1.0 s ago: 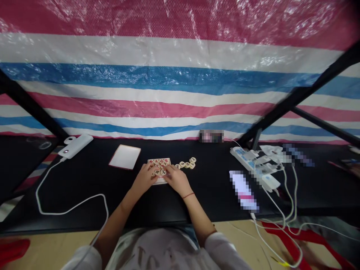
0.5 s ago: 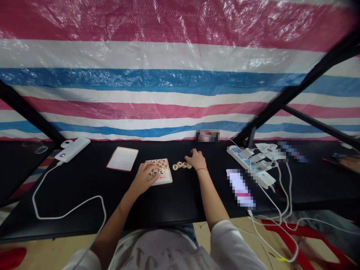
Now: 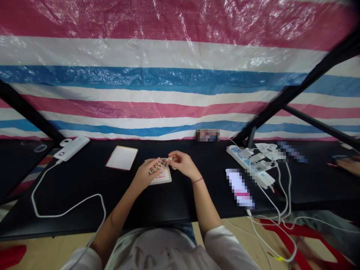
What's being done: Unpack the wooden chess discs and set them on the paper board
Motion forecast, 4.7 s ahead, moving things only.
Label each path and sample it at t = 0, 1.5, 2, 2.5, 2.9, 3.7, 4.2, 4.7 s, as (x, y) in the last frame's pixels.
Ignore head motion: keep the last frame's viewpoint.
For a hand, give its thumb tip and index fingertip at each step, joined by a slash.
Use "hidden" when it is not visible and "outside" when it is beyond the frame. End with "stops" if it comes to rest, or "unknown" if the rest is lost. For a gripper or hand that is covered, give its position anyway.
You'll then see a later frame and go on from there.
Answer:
wooden chess disc with dark character: (169, 160) (166, 169) stops
wooden chess disc with dark character: (174, 167) hidden (175, 166) (157, 170) (147, 174) (150, 179) (148, 179) hidden
left hand: (160, 169)/(161, 160) (155, 183)/(156, 180) (154, 182)/(154, 184) (154, 173)/(156, 166) (147, 177)/(146, 174) (150, 183)/(151, 179) (148, 182)/(150, 175) (150, 176)/(152, 166)
right hand: (169, 161)/(169, 156) (168, 173)/(166, 170) (176, 168)/(171, 165) (152, 172)/(154, 167) (163, 165)/(164, 163) (154, 177)/(156, 173) (151, 182)/(149, 180) (181, 165)/(176, 162)

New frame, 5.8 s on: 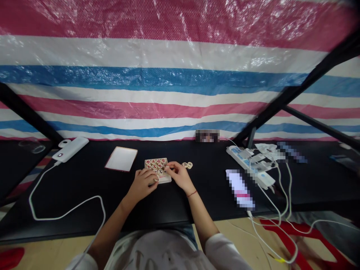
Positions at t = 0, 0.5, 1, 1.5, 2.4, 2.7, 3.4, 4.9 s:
wooden chess disc with dark character: (161, 172) (155, 178) (154, 180) (154, 177) stops
wooden chess disc with dark character: (184, 165) (184, 165) (184, 165) (183, 165) (159, 177) (161, 178) (160, 178) hidden
wooden chess disc with dark character: (190, 165) (190, 165) (190, 165) (190, 165) (190, 165) (190, 165) (190, 165) (166, 177)
left hand: (156, 181)/(157, 181) (154, 182)/(154, 177) (154, 183)/(155, 175) (154, 180)/(156, 173) (160, 179)/(161, 180) (162, 183)/(164, 177) (158, 183)/(159, 175) (167, 179)/(168, 178)
right hand: (166, 168)/(166, 166) (155, 180)/(157, 178) (161, 178)/(157, 177) (183, 166)/(180, 165) (172, 168)/(172, 164) (169, 172)/(170, 168) (162, 180)/(160, 181) (174, 170)/(173, 167)

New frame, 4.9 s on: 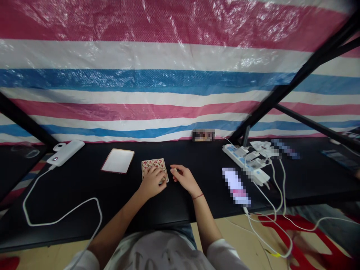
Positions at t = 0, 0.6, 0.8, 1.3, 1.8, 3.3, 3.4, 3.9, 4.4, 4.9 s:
chess box lid: (118, 160) (118, 160) (118, 160) (118, 160) (148, 154) (150, 162) stops
left hand: (164, 180)/(165, 178) (155, 183)/(157, 176) (150, 185)/(153, 179) (128, 169)/(125, 163) (133, 163)/(137, 162) (140, 169)/(138, 165) (139, 166)/(138, 164) (132, 161)/(132, 165) (133, 164)/(134, 166) (138, 164)/(139, 159)
right hand: (171, 170)/(170, 167) (165, 182)/(163, 178) (166, 183)/(164, 181) (164, 175)/(165, 166) (159, 168)/(164, 156) (158, 170)/(161, 164) (158, 167)/(162, 163) (167, 161)/(168, 166) (167, 163)/(168, 168) (166, 162)/(164, 163)

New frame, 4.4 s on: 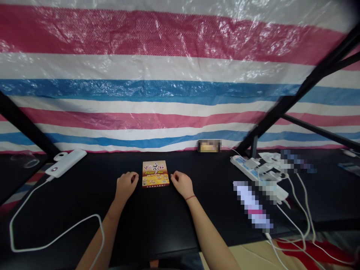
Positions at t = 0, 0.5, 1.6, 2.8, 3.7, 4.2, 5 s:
chess box lid: (155, 173) (155, 173) (147, 171) (130, 179) (119, 179) stops
wooden chess disc with red character: (150, 169) (150, 169) (150, 169) (150, 169) (143, 170) (155, 169) (175, 168)
left hand: (136, 175)/(137, 178) (141, 176)/(143, 169) (137, 173)/(140, 170) (117, 177)/(117, 172) (143, 169)/(141, 169) (154, 169)/(151, 169) (142, 168)/(141, 169)
right hand: (173, 175)/(174, 181) (171, 173)/(170, 175) (154, 168)/(153, 165) (170, 171)/(166, 171) (164, 176)/(162, 176) (157, 175)/(156, 166) (172, 168)/(172, 165)

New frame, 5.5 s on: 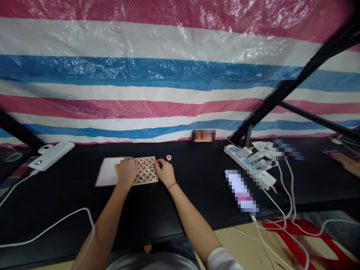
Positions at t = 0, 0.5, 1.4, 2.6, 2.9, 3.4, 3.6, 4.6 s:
wooden chess disc with red character: (136, 160) (136, 160) (152, 160) (169, 156) stops
wooden chess disc with red character: hidden hidden hidden hidden hidden (139, 161) (139, 161) (176, 157)
left hand: (135, 160)/(133, 163) (135, 161)/(134, 162) (144, 159)/(144, 158) (131, 158)/(133, 158) (129, 158)/(131, 158) (141, 160)/(139, 162) (141, 161)/(140, 163) (142, 159)/(141, 153)
right hand: (156, 163)/(154, 164) (156, 162)/(155, 165) (156, 162)/(153, 159) (169, 159)/(169, 157) (170, 158)/(171, 154) (156, 163)/(155, 161) (156, 163)/(155, 161) (176, 159)/(177, 157)

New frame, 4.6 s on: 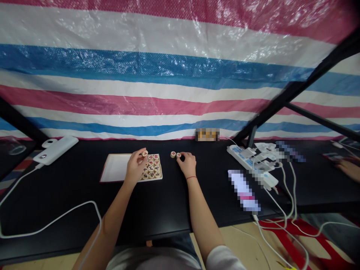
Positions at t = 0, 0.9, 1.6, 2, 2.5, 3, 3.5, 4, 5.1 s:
wooden chess disc with red character: (145, 153) (179, 154) stops
wooden chess disc with red character: hidden hidden (150, 157) (151, 157) (151, 157) (156, 156) (188, 152) (183, 155) (184, 157)
wooden chess disc with red character: hidden hidden hidden hidden hidden hidden (147, 151) (154, 155) (184, 153)
left hand: (146, 156)/(146, 150) (151, 160)/(153, 156) (147, 155)/(144, 160) (151, 157)/(148, 159) (151, 157)/(149, 161) (155, 154)/(153, 154) (146, 152)/(146, 148) (155, 158)/(154, 151) (153, 158)/(156, 153)
right hand: (179, 157)/(180, 155) (180, 155)/(179, 152) (165, 157)/(165, 153) (159, 159)/(159, 157) (159, 159)/(159, 158) (158, 161)/(158, 154) (186, 154)/(189, 148) (178, 154)/(178, 152) (183, 156)/(183, 154)

